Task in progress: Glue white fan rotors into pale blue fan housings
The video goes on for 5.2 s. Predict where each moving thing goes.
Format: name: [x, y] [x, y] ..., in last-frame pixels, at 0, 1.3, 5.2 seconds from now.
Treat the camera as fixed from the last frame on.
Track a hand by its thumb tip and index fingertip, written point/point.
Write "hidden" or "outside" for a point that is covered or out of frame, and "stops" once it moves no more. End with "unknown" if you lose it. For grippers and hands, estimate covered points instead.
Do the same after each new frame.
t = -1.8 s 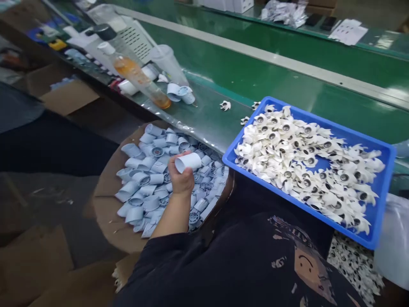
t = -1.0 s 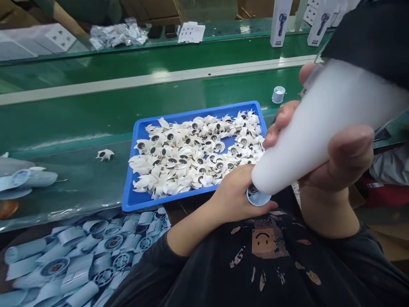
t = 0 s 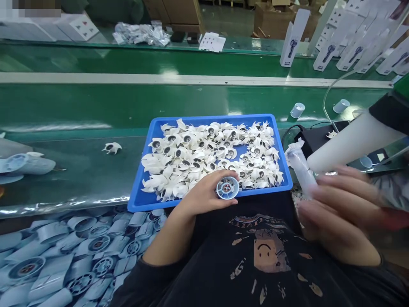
pale blue fan housing: [227, 188] [216, 189] [224, 112]
white glue dispenser with green cap: [361, 136] [361, 136] [351, 133]
left hand: [237, 199]/[237, 179] [238, 194]/[239, 171] unknown

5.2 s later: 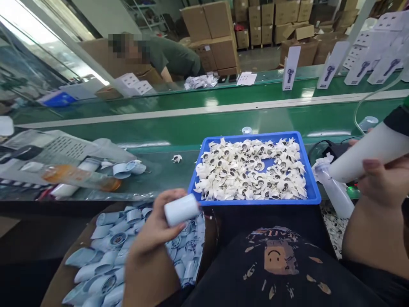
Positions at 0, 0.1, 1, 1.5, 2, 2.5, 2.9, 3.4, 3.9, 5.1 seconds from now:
white glue dispenser with green cap: [377, 147] [373, 140] [375, 166] [373, 161] [369, 144] stops
pale blue fan housing: hidden [224, 200] [292, 218] [259, 190] [224, 177] [227, 178] [223, 174] [250, 193] [262, 206] [260, 195]
white fan rotor: hidden hidden hidden hidden hidden hidden hidden [275, 187] [271, 197] [264, 193]
right hand: [360, 159]/outside [350, 156]/[398, 128] outside/[356, 137] [390, 172]/[359, 150] unknown

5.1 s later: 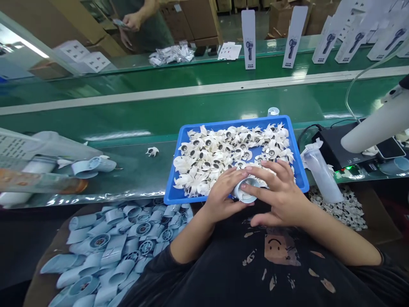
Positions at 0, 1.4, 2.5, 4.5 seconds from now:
pale blue fan housing: [246, 190] [251, 193] [251, 199] hidden
white fan rotor: [250, 188] hidden [253, 200] hidden
left hand: [253, 203]/[249, 173] [255, 202]/[257, 182] [261, 211]/[257, 182] [230, 160]/[248, 154]
right hand: [253, 223]/[247, 189] [248, 195]/[250, 199] [267, 227]/[256, 199] unknown

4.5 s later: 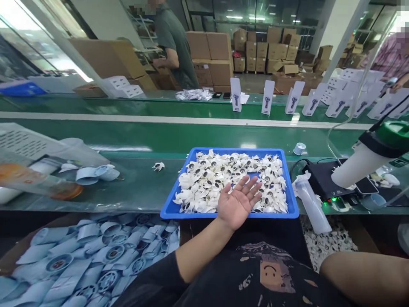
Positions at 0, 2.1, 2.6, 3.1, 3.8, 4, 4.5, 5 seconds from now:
pale blue fan housing: hidden [272, 208] [262, 210] [267, 210] [198, 211] [189, 208] [208, 218] [212, 216]
left hand: [231, 181]/[247, 176] [165, 177]/[164, 178] [164, 174]/[158, 172] [199, 195]/[199, 185] [173, 208]/[193, 197] [185, 219]/[188, 194] [218, 224]/[211, 200] [227, 225]/[215, 202]

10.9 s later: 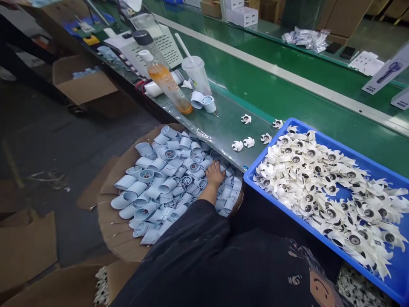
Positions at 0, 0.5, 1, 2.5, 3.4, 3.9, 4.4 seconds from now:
pale blue fan housing: hidden [206, 168] [375, 293] [306, 199] [300, 202] [296, 199] [297, 203]
left hand: [224, 170]/[219, 164] [213, 173]/[199, 155] outside [323, 218]/[315, 191] [312, 218]/[307, 198] [310, 211]/[304, 185] [303, 216]/[308, 192]

